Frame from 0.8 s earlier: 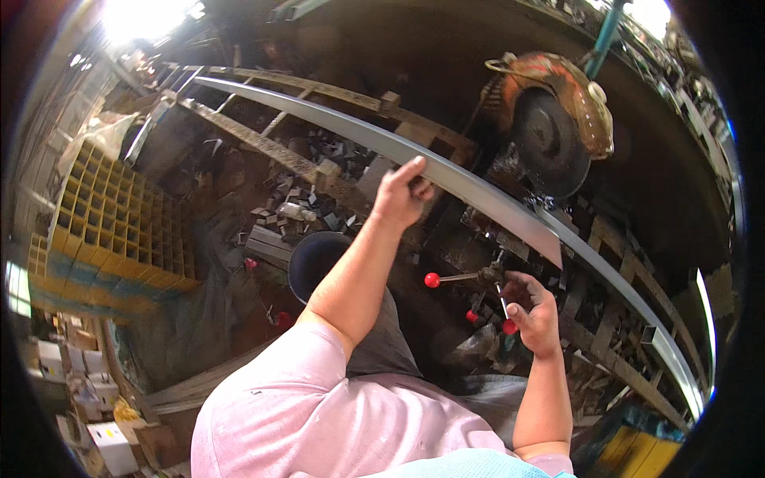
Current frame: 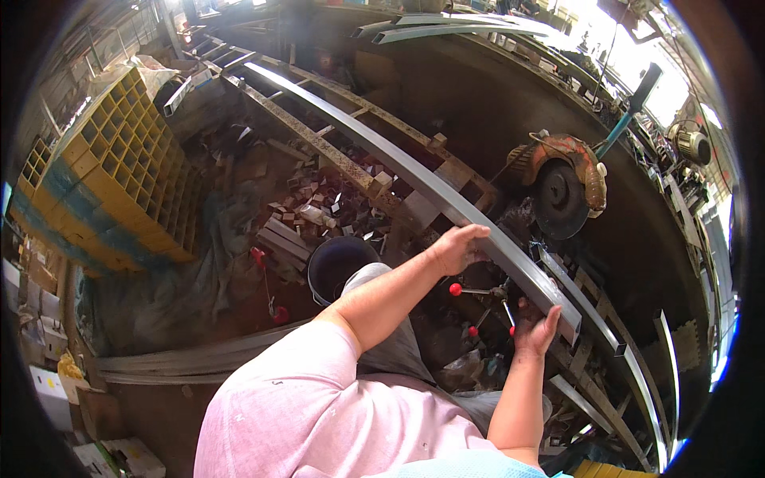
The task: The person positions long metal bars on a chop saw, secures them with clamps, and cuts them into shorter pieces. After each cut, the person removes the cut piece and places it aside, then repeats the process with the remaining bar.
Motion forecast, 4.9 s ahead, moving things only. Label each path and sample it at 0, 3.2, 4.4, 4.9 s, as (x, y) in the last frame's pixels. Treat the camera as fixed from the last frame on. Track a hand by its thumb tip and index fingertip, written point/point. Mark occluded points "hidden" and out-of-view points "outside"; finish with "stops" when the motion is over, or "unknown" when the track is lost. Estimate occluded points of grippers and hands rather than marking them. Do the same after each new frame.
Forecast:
shorter steel rectangular tube: (412, 171) (592, 296) (576, 157) (566, 128)
left hand: (484, 229)/(492, 230) (605, 253)/(602, 240) (586, 256)/(576, 196) (547, 436)/(589, 411)

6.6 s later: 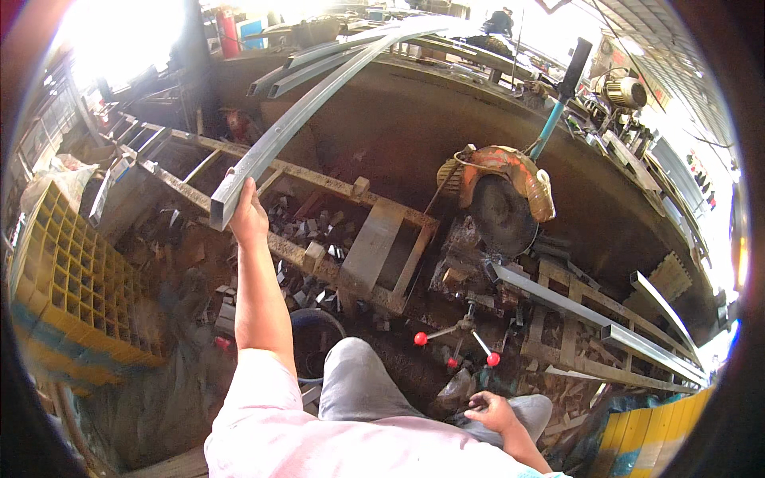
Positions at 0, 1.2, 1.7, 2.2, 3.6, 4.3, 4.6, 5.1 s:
shorter steel rectangular tube: (308, 105) (366, 42) (366, 42) (366, 42) (366, 42) (366, 42) (366, 42) hidden
long steel rectangular tube: (592, 317) (592, 317) (592, 317) (622, 325) (592, 332) (572, 298) (553, 292) (532, 282)
left hand: (245, 181)/(233, 170) (368, 296)/(371, 292) (365, 371)/(349, 379) (371, 364)/(345, 359) (385, 264)/(399, 245) (387, 233)/(398, 214) (381, 225)/(390, 208) (397, 243)/(400, 235)
right hand: (465, 415)/(470, 402) (483, 400)/(489, 392) (570, 322)/(559, 324) (557, 298)/(550, 299) (586, 323)/(580, 315) (542, 294)/(533, 295) (536, 291)/(531, 294) (546, 295)/(542, 299)

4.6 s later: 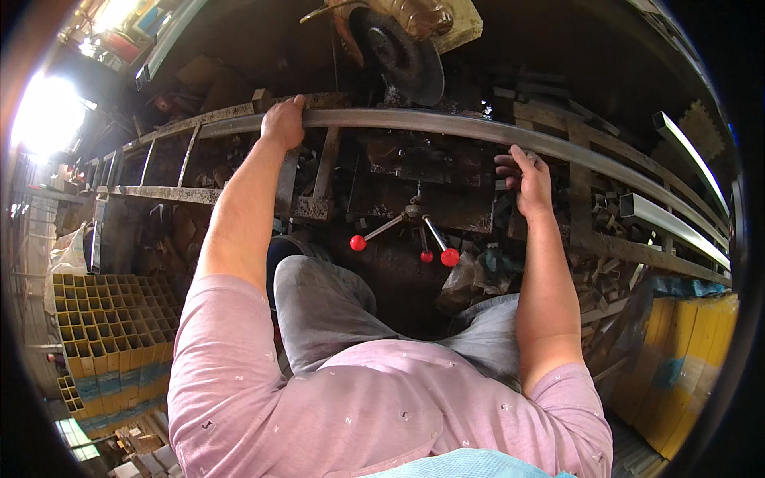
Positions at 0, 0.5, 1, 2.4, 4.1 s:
long steel rectangular tube: (544, 143) (490, 137) (454, 131) (404, 126) (446, 130)
left hand: (295, 125)/(299, 102) (325, 135)/(329, 124) (282, 129)/(282, 120) (312, 126)/(312, 115) (288, 284)/(282, 266)
right hand: (515, 146)/(511, 150) (533, 150)/(531, 155) (551, 154)/(548, 162) (538, 157)/(538, 167) (443, 247)/(458, 253)

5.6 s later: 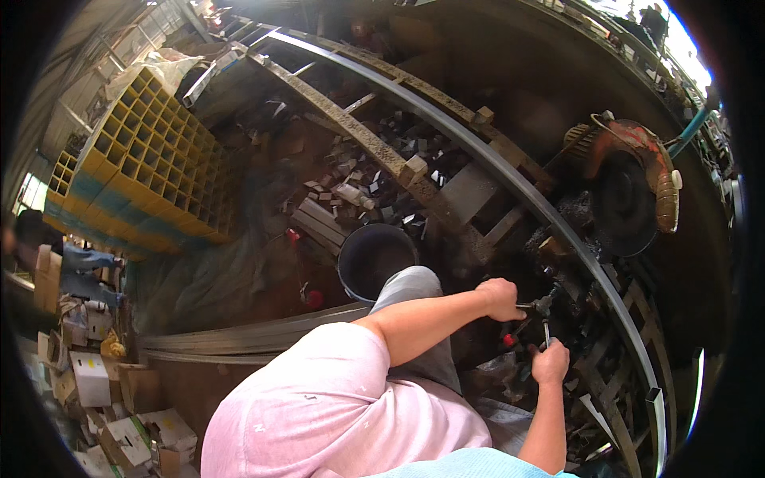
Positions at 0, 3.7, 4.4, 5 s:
vise handle with red knobs: (541, 307) (532, 309) (524, 298) (524, 295)
orange chop saw head with teal lever: (630, 173) (626, 210) (609, 207) (614, 204)
left hand: (523, 320)/(501, 312) (507, 334)/(499, 303) (501, 321)/(499, 294) (500, 317)/(500, 295)

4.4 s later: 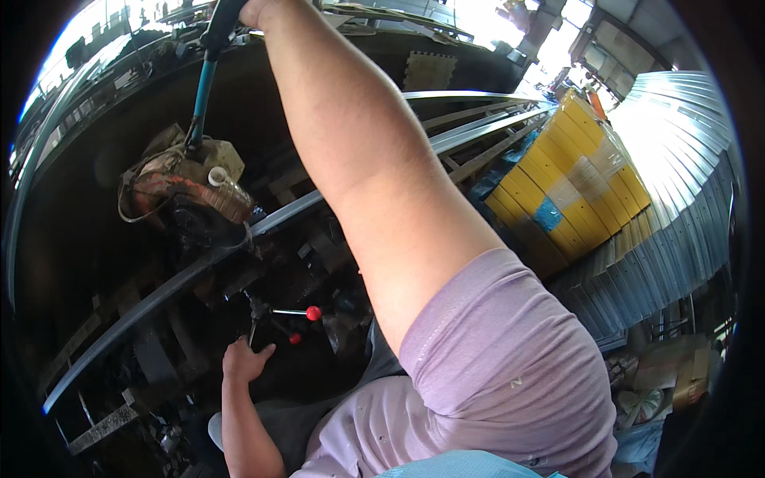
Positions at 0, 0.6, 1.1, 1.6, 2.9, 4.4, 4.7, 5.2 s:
orange chop saw head with teal lever: (191, 197) (187, 195) (185, 194) (187, 198) (197, 198) (210, 204) (203, 204) (219, 206)
left hand: (271, 348)/(247, 343) (266, 348)/(247, 342) (265, 347)/(241, 338) (265, 347)/(244, 340) (260, 347)/(241, 344) (246, 336)/(228, 343) (229, 339)/(219, 346) (235, 335)/(227, 344)
right hand: outside outside outside outside outside (317, 15)/(297, 23) (299, 7)/(277, 19) (339, 33)/(318, 43)

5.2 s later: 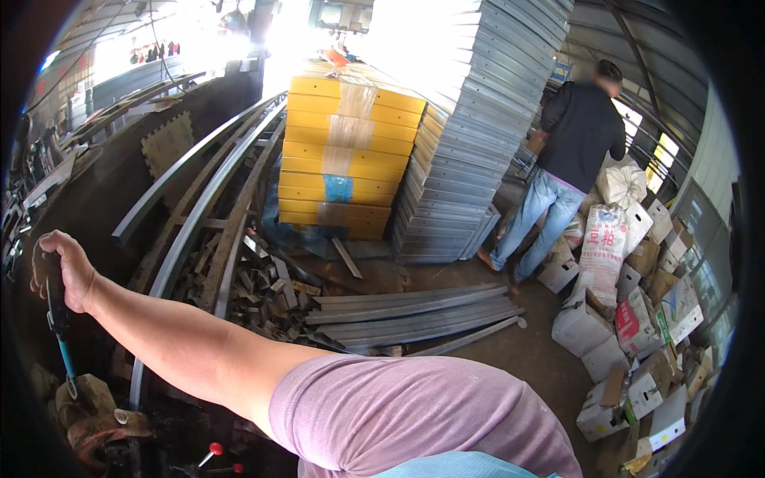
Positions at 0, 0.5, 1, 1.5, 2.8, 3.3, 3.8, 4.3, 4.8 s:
vise handle with red knobs: (206, 461) (195, 469) (192, 471) (189, 477) (211, 453) stops
orange chop saw head with teal lever: (102, 428) (87, 424) (69, 427) hidden hidden hidden hidden hidden hidden

